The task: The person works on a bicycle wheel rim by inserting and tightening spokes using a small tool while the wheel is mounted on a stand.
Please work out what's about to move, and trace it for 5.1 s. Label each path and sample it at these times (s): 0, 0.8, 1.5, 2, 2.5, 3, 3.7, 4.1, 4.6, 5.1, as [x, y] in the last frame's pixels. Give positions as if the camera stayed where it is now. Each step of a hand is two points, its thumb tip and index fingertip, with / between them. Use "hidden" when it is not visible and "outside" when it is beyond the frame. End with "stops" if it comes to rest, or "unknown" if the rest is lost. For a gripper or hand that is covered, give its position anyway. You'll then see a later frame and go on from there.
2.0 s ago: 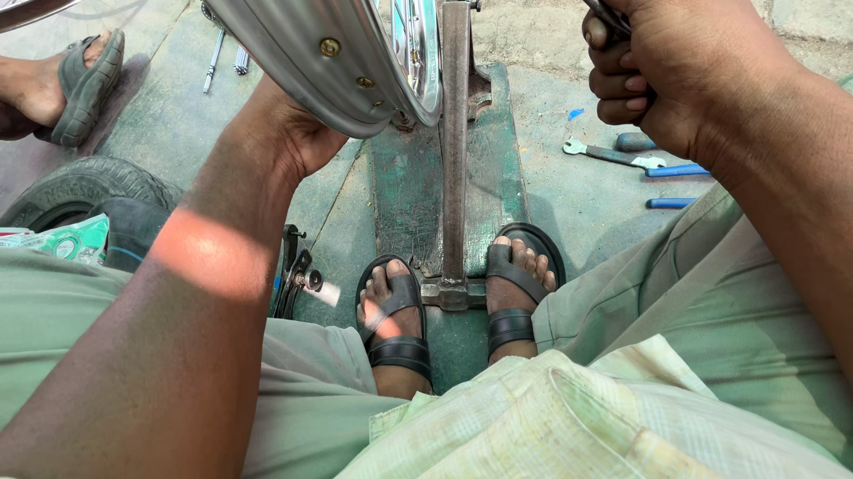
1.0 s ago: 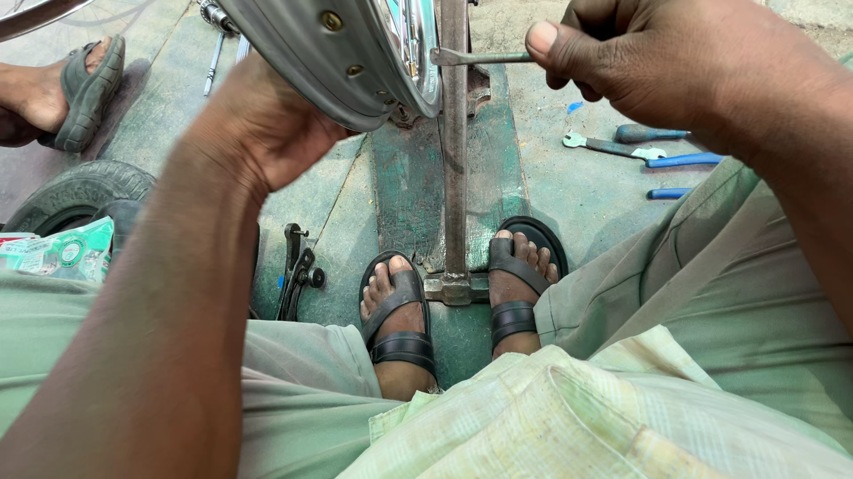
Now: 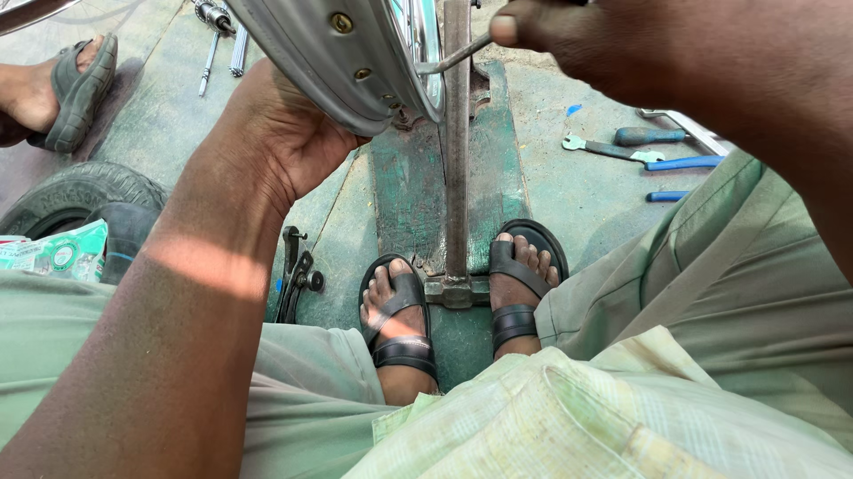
silver spoked wheel rim: [357, 59] [337, 65] [378, 57] [352, 59] [341, 54] [342, 50] [350, 73] [351, 58] [372, 57] [347, 54]
bent metal screwdriver: [480, 45] [435, 115] [489, 109] [481, 34] [421, 23] [401, 13] [496, 54] [445, 6] [454, 16] [446, 89]
left hand: [361, 55]/[362, 52] [331, 52]/[349, 48] [361, 30]/[381, 37] [351, 40]/[362, 45] [337, 27]/[350, 37] [317, 9]/[342, 27] [311, 21]/[343, 11] [323, 15]/[348, 10] [335, 6]/[368, 12] [347, 42]/[374, 43]
right hand: [519, 38]/[548, 44] [434, 101]/[447, 128] [504, 97]/[515, 120] [500, 13]/[536, 53] [427, 2]/[478, 22] outside [515, 26]/[554, 94] [478, 4]/[534, 3] outside [461, 82]/[487, 101]

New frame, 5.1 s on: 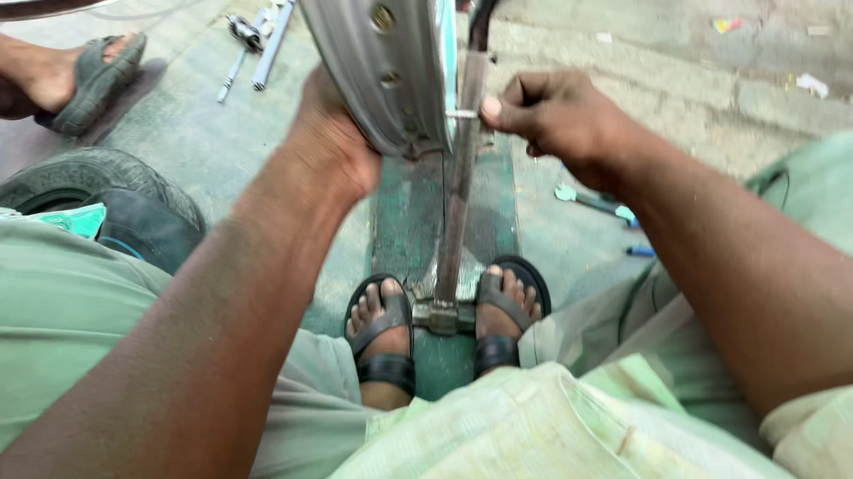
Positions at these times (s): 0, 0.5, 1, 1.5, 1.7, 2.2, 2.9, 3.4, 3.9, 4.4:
silver spoked wheel rim: [389, 72] [387, 72] [427, 70] [409, 76] [415, 81] [415, 80] [421, 85] [419, 81] [409, 86] [419, 84]
bent metal screwdriver: [472, 114] [533, 44] [481, 36] [572, 26] [564, 40] [499, 47] [500, 47] [501, 46] [490, 53] hidden
round spoke wrench: hidden hidden hidden [502, 68] [492, 54] hidden hidden hidden hidden hidden
left hand: [393, 61]/[414, 65] [375, 37]/[399, 56] [396, 54]/[419, 68] [396, 61]/[412, 86] [390, 43]/[409, 69] [393, 56]/[415, 83] [379, 54]/[407, 88] [392, 45]/[420, 77] [396, 44]/[440, 65] [396, 72]/[423, 83]
right hand: [487, 110]/[506, 129] [506, 28]/[501, 73] [437, 78]/[435, 57] [513, 43]/[518, 47] [511, 38]/[521, 37] [459, 67]/[476, 66] [498, 31]/[541, 34] [458, 68]/[479, 64] [452, 71]/[470, 67] [486, 69]/[490, 83]

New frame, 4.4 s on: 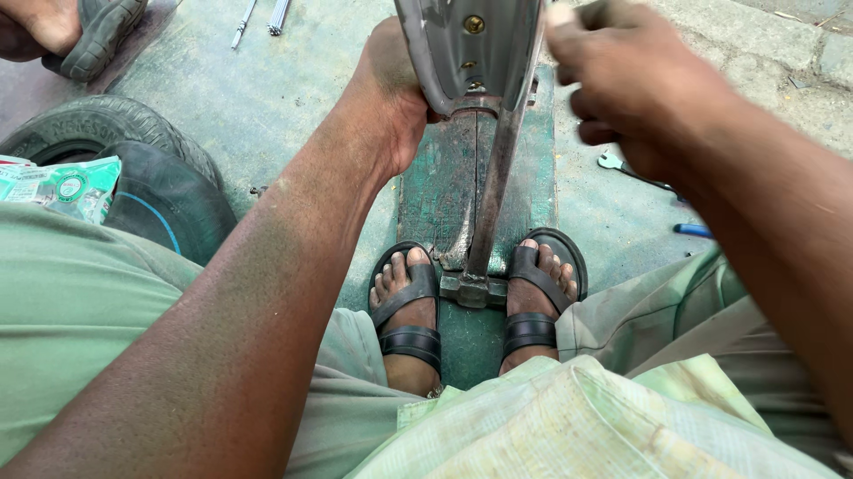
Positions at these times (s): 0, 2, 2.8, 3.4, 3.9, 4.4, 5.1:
silver spoked wheel rim: [469, 51] [465, 42] [443, 38] [455, 44] [447, 50] [457, 44] [452, 44]
bent metal screwdriver: hidden hidden hidden hidden [584, 53] [650, 70] [559, 72]
left hand: [446, 36]/[473, 50] [443, 36]/[471, 47] [424, 26]/[450, 33] [451, 4]/[464, 30] outside [436, 14]/[459, 36] [449, 31]/[465, 46]
right hand: [548, 36]/[549, 52] outside outside/[577, 12] [514, 69]/[522, 110] [596, 2]/[618, 56] [670, 36]/[664, 126] [591, 83]/[621, 107]

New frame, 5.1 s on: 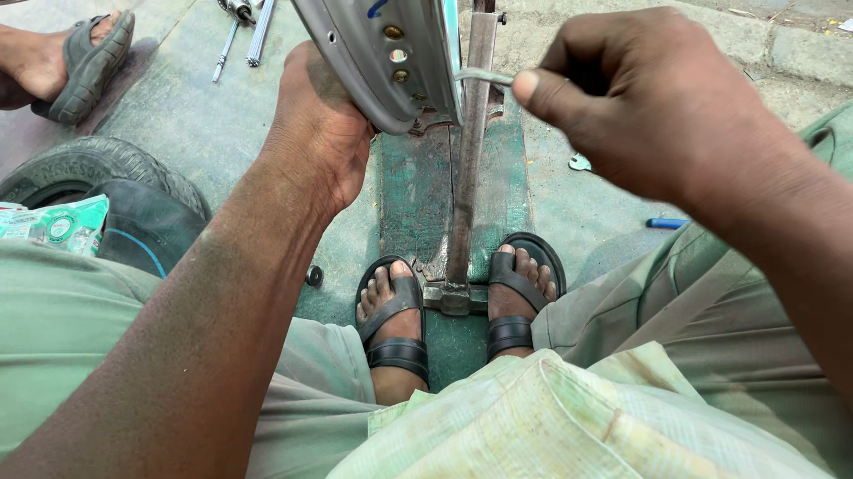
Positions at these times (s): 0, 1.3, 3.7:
silver spoked wheel rim: [389, 59] [420, 51] [406, 98]
bent metal screwdriver: [496, 79] [512, 21] [685, 41]
left hand: [382, 46]/[404, 60] [391, 16]/[421, 25] [332, 55]/[319, 13]
right hand: [527, 88]/[564, 109] [465, 51]/[469, 75] [735, 33]/[670, 107]

